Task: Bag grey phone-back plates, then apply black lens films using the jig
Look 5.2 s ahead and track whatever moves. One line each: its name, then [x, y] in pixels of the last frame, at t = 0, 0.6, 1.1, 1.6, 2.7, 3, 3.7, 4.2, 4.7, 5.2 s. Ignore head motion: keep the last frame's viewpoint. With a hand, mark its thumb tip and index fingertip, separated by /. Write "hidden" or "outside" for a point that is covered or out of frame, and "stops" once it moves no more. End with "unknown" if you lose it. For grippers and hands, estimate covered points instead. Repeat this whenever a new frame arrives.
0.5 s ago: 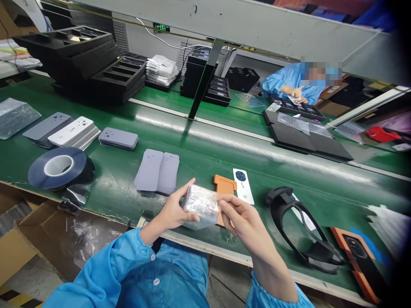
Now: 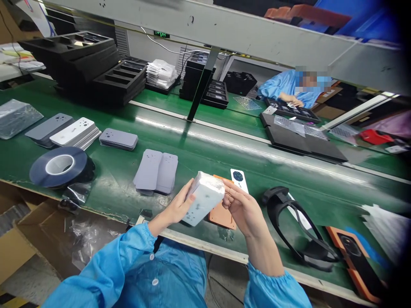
plastic-wrapped stack of phone-back plates: [203, 198] [204, 202] [211, 229] [212, 230] [196, 212] [200, 213] [199, 213] [194, 212] [188, 214] [190, 213]
left hand: [195, 194]/[193, 178] [201, 219]/[194, 184] [199, 233]/[203, 208] [199, 232]/[208, 214] [204, 219]/[212, 204] [204, 216]/[212, 198] [192, 208]/[196, 190] [184, 218]/[186, 205] [174, 247]/[175, 239] [178, 242]/[183, 230]
right hand: [227, 188]/[221, 181] [224, 197]/[222, 189] [224, 243]/[237, 234] [220, 250]/[232, 258] [194, 250]/[190, 244] [194, 250]/[198, 252] [204, 252]/[200, 247] [199, 248]/[197, 247] [196, 247]/[194, 247] [200, 250]/[196, 249]

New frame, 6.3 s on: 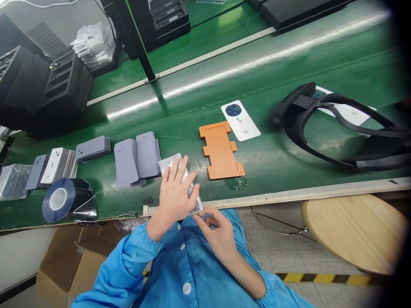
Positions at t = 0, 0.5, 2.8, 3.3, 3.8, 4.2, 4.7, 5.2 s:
plastic-wrapped stack of phone-back plates: [181, 185] [180, 185] hidden hidden [165, 235] [168, 242] [167, 241] [164, 242]

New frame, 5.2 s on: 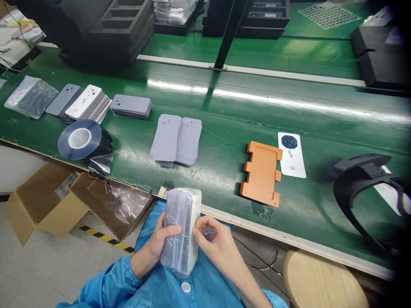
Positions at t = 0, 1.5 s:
plastic-wrapped stack of phone-back plates: [180, 231] [191, 242]
left hand: [180, 228]/[180, 213] [194, 249]/[182, 208]
right hand: [193, 229]/[195, 233] [213, 215]/[208, 218]

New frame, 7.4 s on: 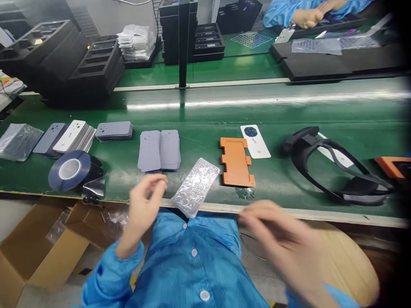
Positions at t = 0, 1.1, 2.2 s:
plastic-wrapped stack of phone-back plates: [196, 187] [204, 182] [204, 177]
left hand: [168, 189]/[169, 186] [189, 200]/[190, 204] [234, 181]/[226, 182]
right hand: [225, 215]/[224, 222] [216, 209]/[212, 209] [222, 201]/[220, 204]

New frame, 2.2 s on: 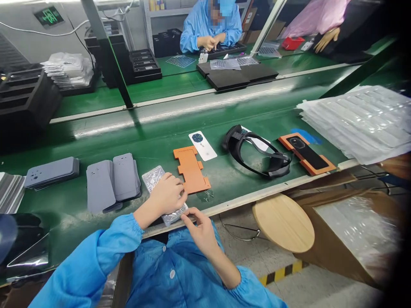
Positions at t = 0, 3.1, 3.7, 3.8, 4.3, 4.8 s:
plastic-wrapped stack of phone-back plates: [164, 195] [165, 195] [165, 195] [165, 193] [157, 203] [162, 213]
black tweezers: hidden hidden [201, 218] [201, 210] [198, 210] [184, 216]
left hand: [188, 191]/[183, 194] [181, 265]/[180, 284] [169, 217]/[162, 206] [175, 200]/[155, 181] [161, 199]/[147, 174] [152, 209]/[144, 187]

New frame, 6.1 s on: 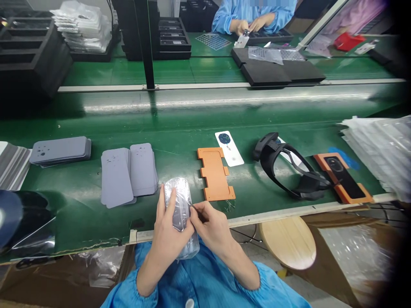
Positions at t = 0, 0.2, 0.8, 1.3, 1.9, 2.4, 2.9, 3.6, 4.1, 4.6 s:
black tweezers: [198, 212] [200, 215] [200, 218] [220, 219] [194, 206] [198, 194] [201, 181] [201, 180] [204, 189] [201, 193]
left hand: [187, 216]/[175, 187] [186, 215]/[175, 187] [185, 214]/[175, 187] [187, 213]/[177, 187] [192, 217]/[176, 187] [193, 220]/[176, 187] [193, 220]/[175, 187] [191, 220]/[176, 187] [191, 218]/[177, 187] [184, 189]/[185, 190]
right hand: [192, 210]/[193, 214] [194, 213]/[192, 214] [195, 216]/[192, 218] [210, 213]/[211, 214] [198, 208]/[195, 210] [195, 191]/[196, 191] [194, 189]/[191, 180] [198, 189]/[201, 190] [195, 190]/[200, 199] [194, 190]/[195, 195]

